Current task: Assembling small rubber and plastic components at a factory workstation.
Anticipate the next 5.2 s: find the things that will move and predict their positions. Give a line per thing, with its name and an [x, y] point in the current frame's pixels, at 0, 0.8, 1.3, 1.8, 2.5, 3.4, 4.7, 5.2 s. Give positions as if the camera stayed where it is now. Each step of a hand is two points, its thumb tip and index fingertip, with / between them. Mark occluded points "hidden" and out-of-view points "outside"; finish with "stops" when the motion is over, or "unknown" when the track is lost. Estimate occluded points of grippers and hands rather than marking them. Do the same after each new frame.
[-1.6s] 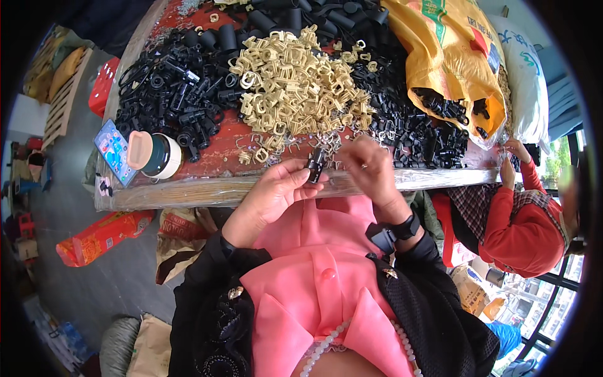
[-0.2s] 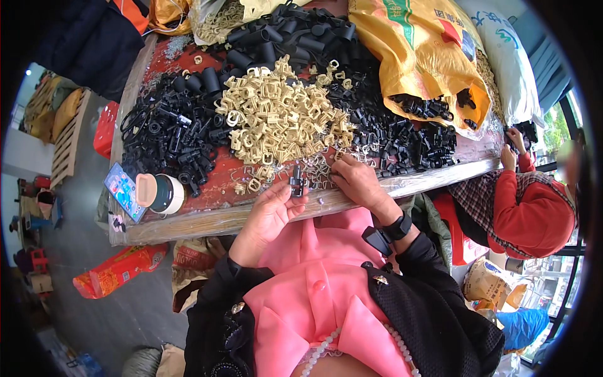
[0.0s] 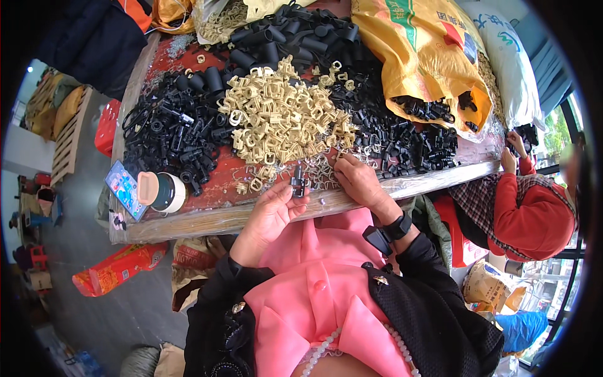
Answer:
black plastic tubular body: [299, 181] [300, 179] [308, 182] [312, 176] [317, 173] [313, 172] [308, 171] [313, 177]
small metal spring clip: hidden hidden hidden hidden hidden hidden [320, 162] [314, 179]
right hand: [338, 174]/[338, 169] [334, 172]/[336, 165] [328, 177]/[332, 170] [329, 168]/[328, 163] [323, 173]/[323, 171] [322, 177]/[324, 182] [328, 159]/[331, 167] [323, 176]/[322, 179]

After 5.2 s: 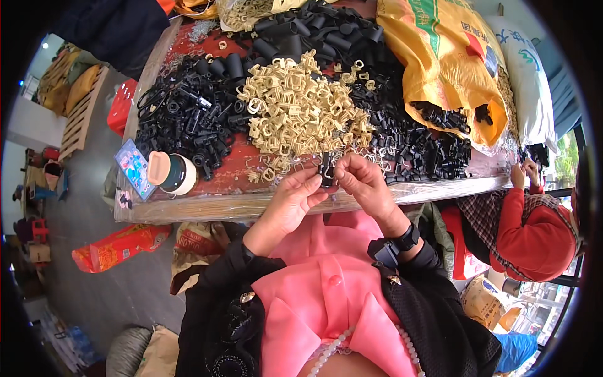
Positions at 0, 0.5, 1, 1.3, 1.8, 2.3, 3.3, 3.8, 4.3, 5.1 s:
black plastic tubular body: [327, 171] [328, 171] [324, 176] [281, 169] [288, 156] [308, 168] [315, 207] [316, 205] [316, 212] [321, 187]
beige plastic clip: hidden hidden hidden hidden hidden [323, 176] [322, 202] [321, 201] [322, 209] [318, 190]
left hand: [315, 177]/[325, 169] [315, 178]/[326, 173] [313, 184]/[323, 178] [284, 180]/[276, 161] [286, 170]/[290, 160] [295, 178]/[307, 169] [309, 192]/[321, 202] [310, 192]/[321, 203] [311, 198]/[319, 212] [311, 189]/[320, 183]
right hand: [337, 171]/[336, 174] [335, 183]/[338, 179] [331, 190]/[337, 184] [331, 187]/[336, 175] [329, 188]/[332, 175] [320, 187]/[323, 166] [331, 212]/[319, 192] [331, 210]/[322, 192] [330, 219]/[321, 203] [393, 172]/[402, 170]

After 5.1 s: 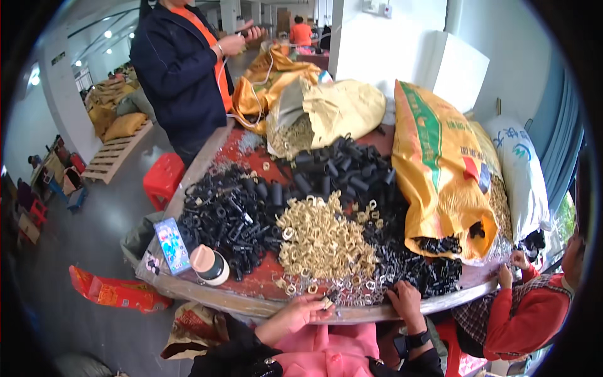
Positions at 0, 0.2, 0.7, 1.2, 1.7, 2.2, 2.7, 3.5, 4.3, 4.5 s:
small black plastic cap: hidden hidden hidden [347, 296] [338, 295] [338, 298] [336, 302] hidden [338, 294] [338, 295]
left hand: [321, 302]/[329, 299] [317, 300]/[326, 296] [318, 298]/[326, 294] [328, 300]/[333, 293] [328, 301]/[335, 297] [328, 300]/[338, 298] [329, 300]/[338, 300] [327, 297]/[336, 288] [329, 293]/[335, 286] [328, 290]/[336, 284]
right hand: [390, 292]/[397, 290] [391, 289]/[398, 285] [399, 286]/[403, 282] [351, 304]/[351, 297] [337, 302]/[340, 293] [335, 305]/[337, 292] [332, 310]/[335, 294] [334, 304]/[337, 288] stops

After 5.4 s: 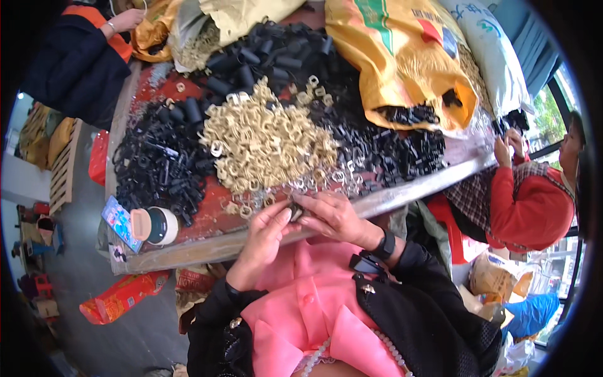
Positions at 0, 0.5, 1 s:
black plastic tubular body: [294, 210] [284, 203] [278, 205]
left hand: [284, 212]/[294, 201] [274, 208]/[279, 195] [275, 213]/[274, 196]
right hand: [304, 220]/[300, 198] [354, 148]/[353, 140] [293, 78]/[291, 60]

